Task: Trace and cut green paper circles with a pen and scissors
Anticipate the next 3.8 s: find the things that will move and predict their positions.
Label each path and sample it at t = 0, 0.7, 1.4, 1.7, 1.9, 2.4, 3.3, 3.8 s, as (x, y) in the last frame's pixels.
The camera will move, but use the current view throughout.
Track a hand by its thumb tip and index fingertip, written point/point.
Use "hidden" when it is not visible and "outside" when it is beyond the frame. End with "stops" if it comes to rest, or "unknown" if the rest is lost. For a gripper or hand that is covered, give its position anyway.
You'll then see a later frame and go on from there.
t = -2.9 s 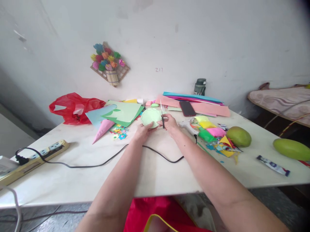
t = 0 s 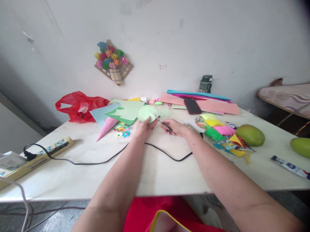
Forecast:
light green paper circle: (147, 114) (147, 115) (147, 115) (147, 115) (148, 115) (152, 115) (151, 127) (152, 126)
left hand: (151, 117)/(149, 113) (152, 117)/(149, 112) (152, 117)/(149, 112) (153, 117)/(149, 112) (153, 117)/(150, 112) (149, 114)/(152, 114) (153, 122)/(152, 121) (153, 121)/(152, 118)
right hand: (160, 126)/(163, 128) (159, 126)/(162, 127) (160, 126)/(161, 127) (160, 125)/(162, 126) (160, 125)/(163, 126) (164, 123)/(165, 124) (169, 130)/(166, 130) (167, 128)/(165, 129)

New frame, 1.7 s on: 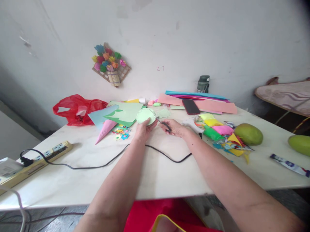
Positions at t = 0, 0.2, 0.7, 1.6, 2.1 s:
light green paper circle: (146, 117) (147, 117) (150, 116) (149, 129) (151, 128)
left hand: (151, 119)/(147, 113) (151, 119)/(148, 114) (147, 116)/(150, 115) (152, 124)/(151, 122) (152, 122)/(151, 120)
right hand: (159, 127)/(161, 127) (158, 126)/(161, 127) (163, 124)/(163, 125) (168, 131)/(165, 131) (166, 129)/(164, 130)

